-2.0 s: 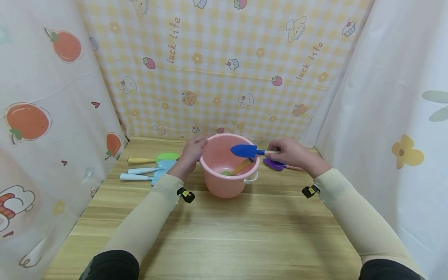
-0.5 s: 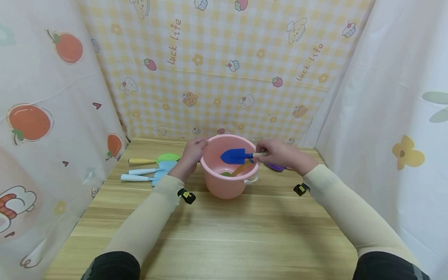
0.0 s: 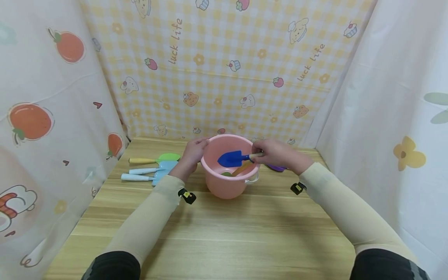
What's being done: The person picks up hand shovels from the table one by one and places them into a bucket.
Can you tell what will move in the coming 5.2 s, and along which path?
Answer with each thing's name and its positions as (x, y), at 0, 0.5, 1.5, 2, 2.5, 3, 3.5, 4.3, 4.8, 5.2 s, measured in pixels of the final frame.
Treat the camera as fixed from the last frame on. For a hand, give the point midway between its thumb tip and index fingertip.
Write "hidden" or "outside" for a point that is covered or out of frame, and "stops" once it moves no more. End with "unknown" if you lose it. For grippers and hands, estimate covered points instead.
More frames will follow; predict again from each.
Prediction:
blue shovel with wooden handle: (242, 158) (239, 159) (235, 163) (232, 164) (231, 166) stops
right hand: (250, 160) (248, 160) (241, 161) (237, 162) (236, 163) (236, 164) (235, 165) (233, 167) (234, 167) (234, 155)

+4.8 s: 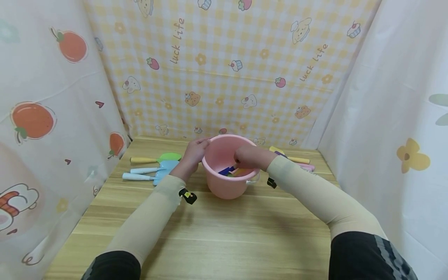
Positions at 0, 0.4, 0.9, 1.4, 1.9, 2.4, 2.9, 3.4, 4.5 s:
right hand: (235, 167) (235, 155) (244, 149) (265, 150) (285, 154) (293, 158) (291, 165) (289, 168) (288, 169)

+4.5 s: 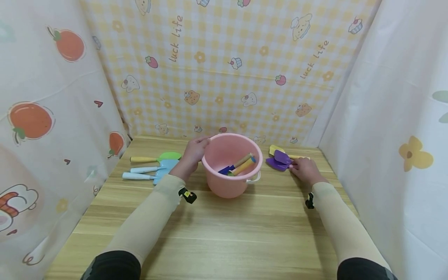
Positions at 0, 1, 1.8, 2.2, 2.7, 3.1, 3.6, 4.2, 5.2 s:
pointed purple shovel with pink handle: (286, 166) (286, 166) (284, 167) (282, 167) (281, 168) (280, 167) (279, 165) (280, 163) (279, 154)
right hand: (289, 168) (288, 167) (285, 169) (283, 170) (281, 171) (281, 171) (282, 169) (282, 168) (282, 160)

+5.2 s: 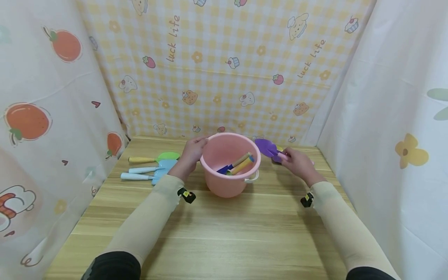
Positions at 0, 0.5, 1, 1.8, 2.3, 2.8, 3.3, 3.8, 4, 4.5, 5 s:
pointed purple shovel with pink handle: (277, 153) (277, 149) (276, 143) (271, 140) (266, 139) (261, 139) (256, 140) (254, 140) (252, 140) (250, 142) (246, 143)
right hand: (280, 159) (281, 154) (279, 149) (275, 145) (271, 144) (266, 143) (261, 144) (261, 144) (259, 145) (256, 147) (250, 148)

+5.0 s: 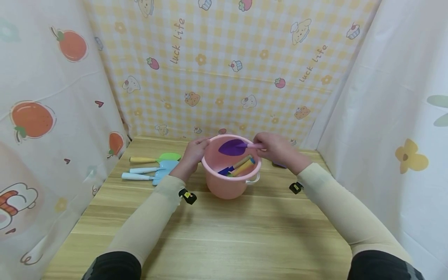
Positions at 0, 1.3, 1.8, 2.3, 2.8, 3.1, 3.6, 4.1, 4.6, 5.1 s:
pointed purple shovel with pink handle: (247, 145) (237, 151) (236, 153) (234, 154) (234, 156) (234, 156) (233, 158) (232, 159) stops
right hand: (252, 150) (242, 154) (241, 155) (239, 156) (238, 157) (237, 157) (235, 157) (235, 158) stops

